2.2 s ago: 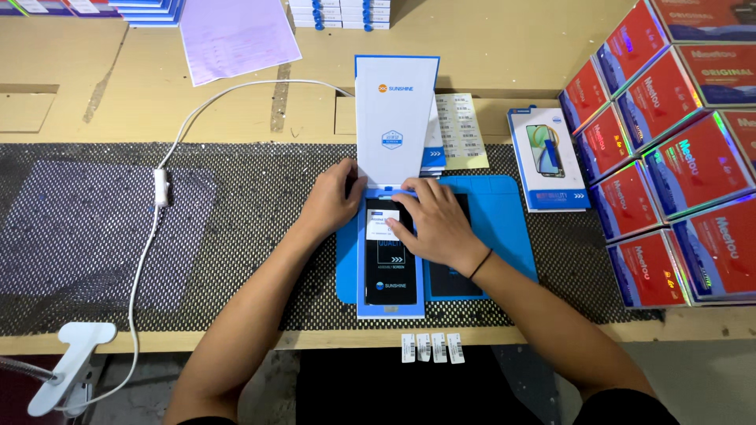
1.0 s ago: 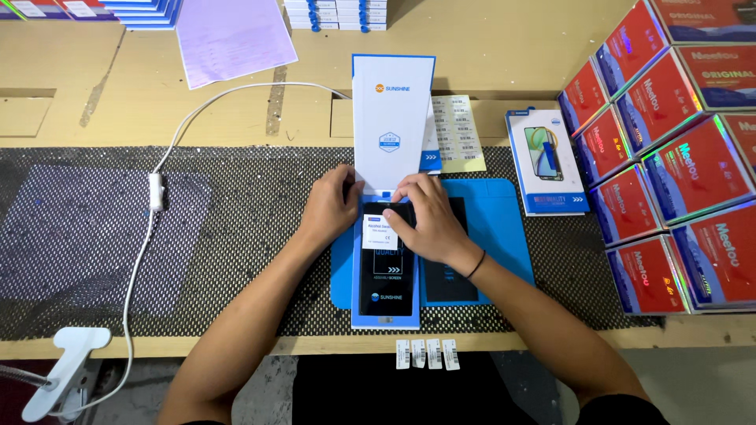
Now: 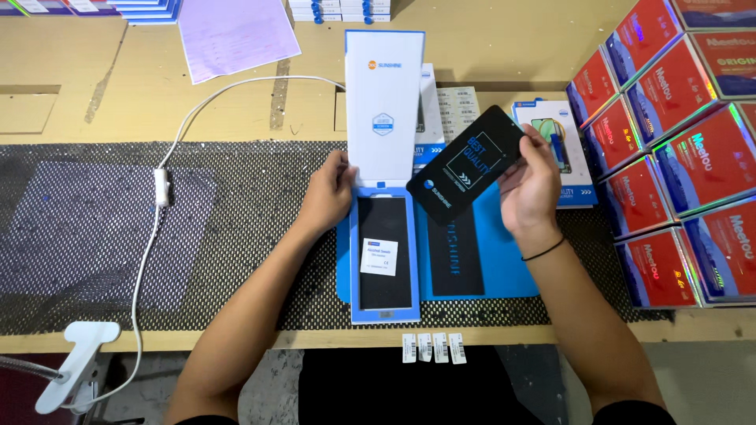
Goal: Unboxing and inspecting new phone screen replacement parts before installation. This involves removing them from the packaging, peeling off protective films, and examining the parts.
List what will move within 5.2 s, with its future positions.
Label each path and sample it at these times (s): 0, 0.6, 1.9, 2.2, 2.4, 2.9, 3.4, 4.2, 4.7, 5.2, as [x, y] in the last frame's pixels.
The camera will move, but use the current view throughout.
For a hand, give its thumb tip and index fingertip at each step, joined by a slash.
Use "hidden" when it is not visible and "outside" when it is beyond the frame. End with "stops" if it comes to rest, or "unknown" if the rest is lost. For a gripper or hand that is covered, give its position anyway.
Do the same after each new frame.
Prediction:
blue and white flip-lid box: [384, 181] [317, 160] [313, 164] [303, 164] stops
black phone screen: [467, 165] [452, 183] [436, 189] [428, 202] [435, 213] [450, 224] [447, 219] [414, 159] [389, 144] [400, 141]
clear printed protective film: [467, 165] [452, 183] [436, 189] [428, 202] [435, 213] [450, 223] [447, 219] [417, 180] [421, 200] [447, 214]
white alcohol swab packet: [379, 257] [315, 225] [294, 218] stops
left hand: [351, 168]/[354, 167] [291, 141]/[291, 136] [353, 166]/[318, 134] [423, 225]/[417, 193] [435, 247]/[436, 225] [455, 279]/[451, 230] [449, 272]/[443, 213] [411, 217]/[390, 188] [398, 206]/[371, 179] [400, 209]/[373, 177]
right hand: [527, 139]/[524, 129] [505, 147]/[503, 137] [487, 153]/[482, 142] [468, 163]/[465, 150] [466, 164]/[461, 151] [467, 160]/[468, 155] [471, 165]/[474, 162] [455, 213]/[455, 208] [467, 226]/[468, 220] [505, 230]/[506, 223]

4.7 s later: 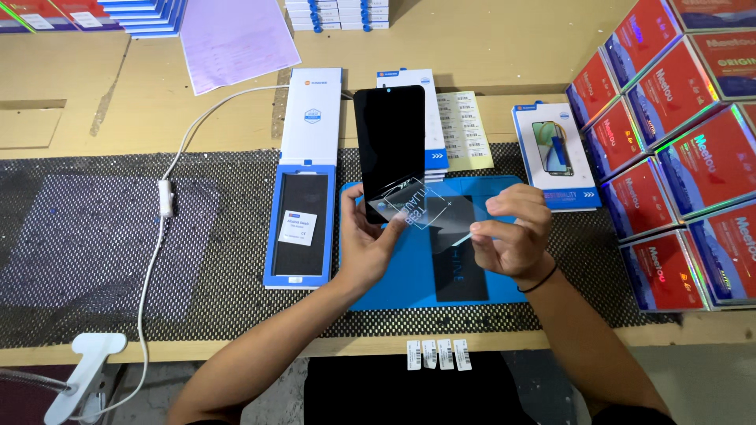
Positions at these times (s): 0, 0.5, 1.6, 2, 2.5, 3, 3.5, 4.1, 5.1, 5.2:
black phone screen: [392, 153] [402, 150] [399, 150] [400, 150] [402, 153] [404, 155] [396, 152] [393, 149] [405, 149] [409, 149]
clear printed protective film: [425, 209] [451, 223] [457, 224] [459, 226] [457, 226] [457, 225] [451, 225] [449, 221] [389, 263] [387, 264]
right hand: [472, 235]/[473, 229] [510, 239]/[511, 231] [537, 231]/[537, 220] [536, 235]/[534, 223] [532, 235]/[530, 225] [529, 236]/[526, 227] [521, 235]/[519, 228] [515, 233]/[516, 227] [377, 323]/[378, 324] [375, 323]/[375, 323]

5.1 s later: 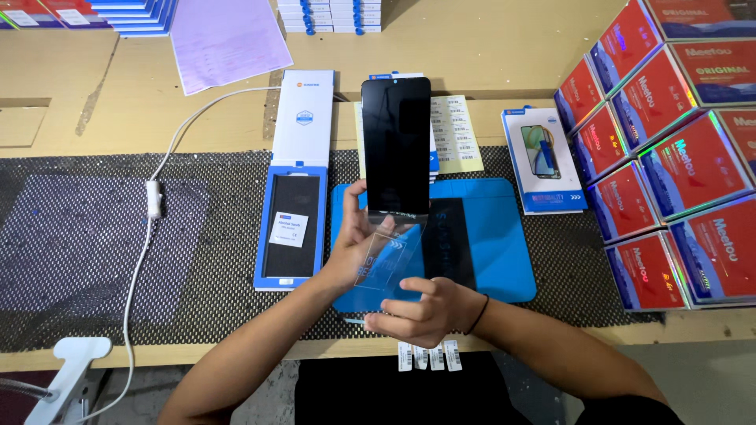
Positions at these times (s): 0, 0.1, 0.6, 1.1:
right hand: [369, 323]/[370, 324] [366, 323]/[366, 323] [368, 335]/[360, 331] [359, 337]/[355, 332]

